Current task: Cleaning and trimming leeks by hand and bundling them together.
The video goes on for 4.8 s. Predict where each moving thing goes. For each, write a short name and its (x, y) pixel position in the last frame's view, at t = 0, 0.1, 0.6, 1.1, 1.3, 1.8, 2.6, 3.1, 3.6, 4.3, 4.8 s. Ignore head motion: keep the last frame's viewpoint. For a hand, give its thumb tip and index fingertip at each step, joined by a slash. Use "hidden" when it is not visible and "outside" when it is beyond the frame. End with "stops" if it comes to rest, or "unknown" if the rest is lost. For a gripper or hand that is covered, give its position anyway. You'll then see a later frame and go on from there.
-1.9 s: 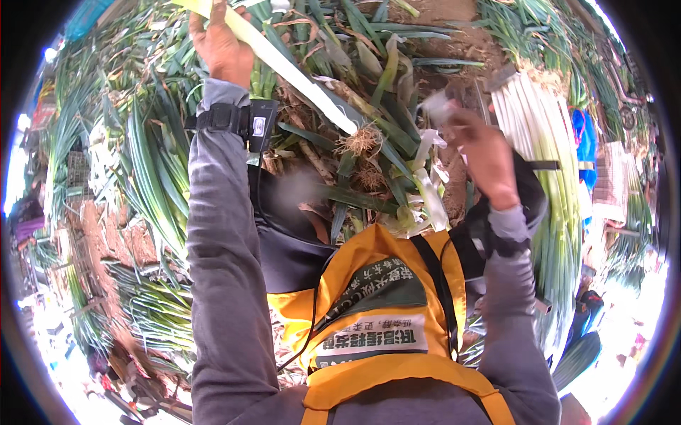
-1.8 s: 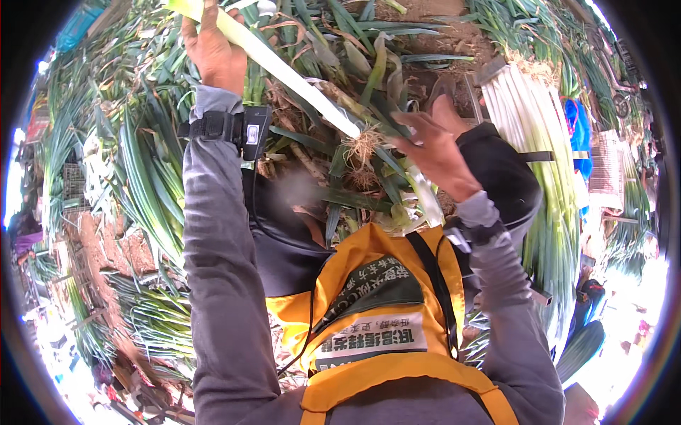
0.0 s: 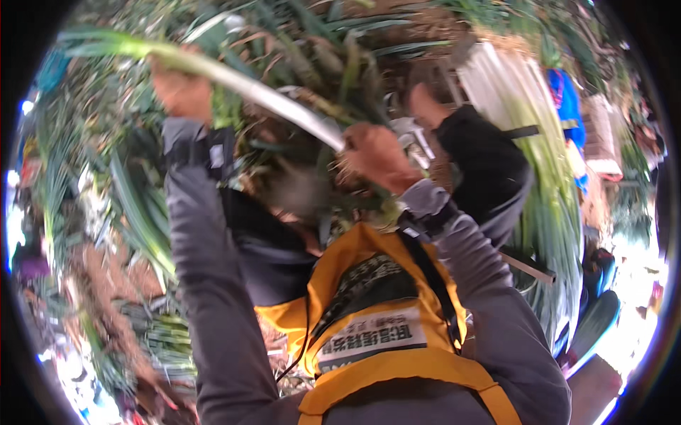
long trimmed leek with white stalk: (221, 74) (224, 77) (209, 82) (206, 79) (187, 80) (178, 112) (202, 88) (198, 104) (212, 54) (420, 43) (626, 85)
left hand: (149, 63)/(166, 48) (142, 63)/(163, 47) (132, 58)/(151, 39) (112, 68)/(127, 47) (81, 76)/(82, 33) unknown
right hand: (346, 150)/(352, 142) (343, 143)/(350, 138) (364, 138)/(362, 125) (341, 137)/(338, 127) (356, 153)/(355, 142) (359, 168)/(358, 164) (347, 166)/(342, 152) (395, 203)/(393, 211) (361, 182)/(347, 163) (402, 17)/(372, 34) (621, 73)/(617, 60)

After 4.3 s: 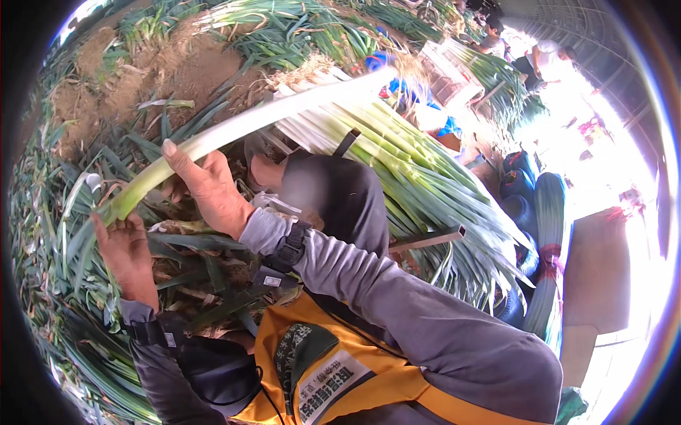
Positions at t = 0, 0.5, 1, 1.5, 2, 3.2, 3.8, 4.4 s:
long trimmed leek with white stalk: (218, 136) (429, 25) (444, 91) (397, 138) (394, 133) (403, 150) (395, 143) (395, 143)
left hand: (97, 211)/(110, 194) (172, 180)/(186, 177) (203, 170)/(209, 173) (275, 109)/(272, 109) (333, 102)/(333, 89) (340, 106)/(335, 98) (338, 106)/(334, 98) (325, 113)/(326, 100)
right hand: (170, 149)/(163, 172) (389, 21)/(384, 11) (459, 109)/(462, 97) (411, 153)/(411, 136) (420, 159)/(422, 148) (440, 179)/(436, 172) (403, 188)/(400, 168) (399, 202)/(403, 198)

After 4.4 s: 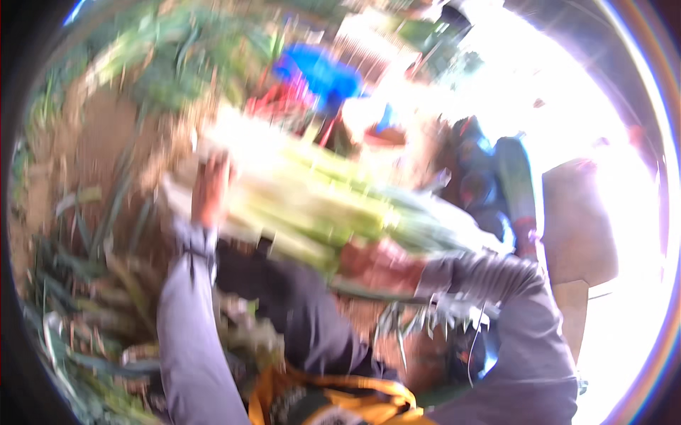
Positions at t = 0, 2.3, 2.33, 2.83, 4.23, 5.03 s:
left hand: (237, 174)/(234, 156) (75, 388)/(69, 369) (79, 392)/(72, 373) (67, 325)/(71, 312) (82, 399)/(84, 392) unknown
right hand: (355, 277)/(358, 269) (169, 394)/(155, 328) (174, 393)/(164, 331) (432, 275)/(434, 247) (120, 347)/(119, 323) (272, 373)/(270, 371)

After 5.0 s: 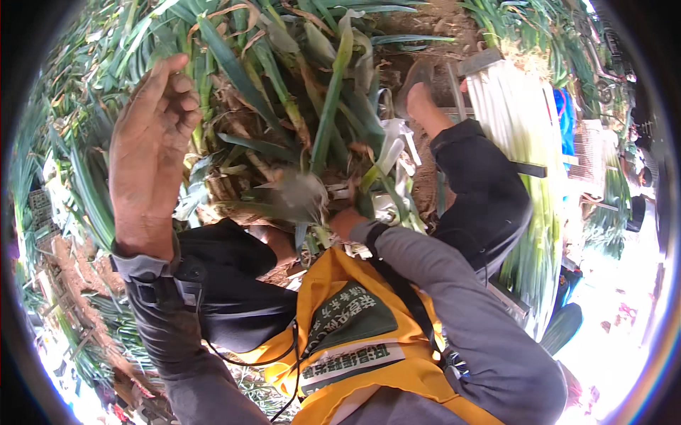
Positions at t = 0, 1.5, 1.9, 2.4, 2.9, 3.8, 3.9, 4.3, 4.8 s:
thick leek with broad green leaves: hidden (415, 46) (280, 87) (194, 41) (173, 43) (180, 44) (181, 46) (178, 36) (190, 57)
left hand: (155, 77)/(183, 60) (257, 13)/(280, 25) outside outside (100, 23)/(113, 9) (101, 35)/(110, 28) (97, 23)/(102, 16) (86, 33)/(118, 6) (129, 9)/outside
right hand: (335, 230)/(333, 226) (465, 121)/(437, 91) (305, 116)/(316, 97) (346, 175)/(344, 164) (304, 140)/(319, 109) (403, 191)/(408, 182) (383, 192)/(390, 173) (303, 138)/(319, 116) (326, 168)/(333, 164)

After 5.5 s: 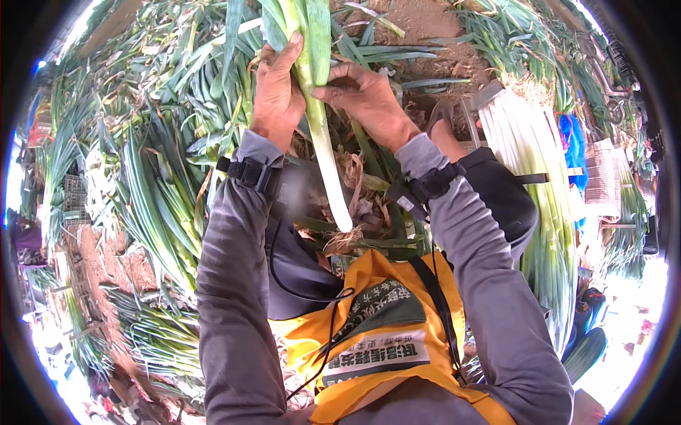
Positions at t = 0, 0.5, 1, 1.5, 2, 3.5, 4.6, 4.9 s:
thick leek with broad green leaves: (311, 90) (294, 88) (253, 82) (293, 78) (321, 85) (263, 79) (248, 115) (252, 110)
left hand: (295, 40)/(297, 34) (277, 38)/(263, 30) (237, 34)/(218, 27) (257, 41)/(260, 33) (302, 53)/(307, 53) (243, 35)/(229, 24) (208, 70)/(220, 71) (204, 69)/(219, 69)
right hand: (317, 94)/(320, 81) (329, 85)/(331, 79) (406, 209)/(408, 201) (299, 92)/(302, 53) (321, 81)/(322, 68) (400, 167)/(384, 160) (300, 177)/(309, 172) (338, 193)/(348, 186)

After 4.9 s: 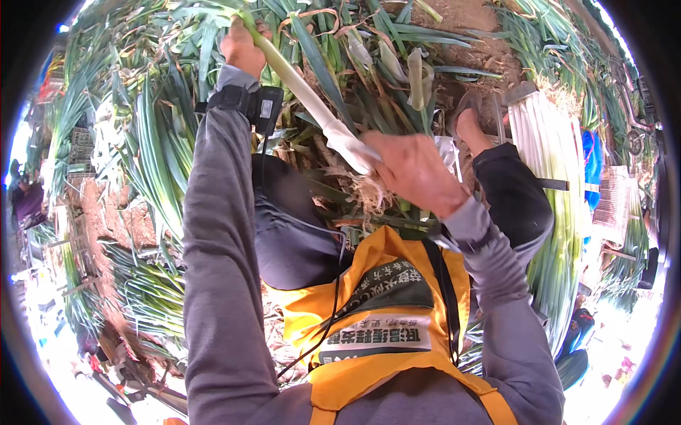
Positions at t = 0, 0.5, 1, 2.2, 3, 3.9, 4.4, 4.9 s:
thick leek with broad green leaves: (279, 64) (269, 62) (315, 21) (378, 33) (370, 31) (325, 57) (281, 27) (272, 31)
left hand: (233, 17)/(250, 18) (216, 22)/(234, 22) outside/(317, 2) (367, 12)/(385, 24) (334, 13)/(392, 42) outside/(311, 0) outside (242, 34)/(226, 15)
right hand: (367, 159)/(378, 153) (453, 251)/(453, 232) (407, 100)/(415, 78) (408, 24)/(397, 31) outside/(379, 3) (439, 9)/(434, 10) (346, 143)/(350, 143) (436, 105)/(470, 74)

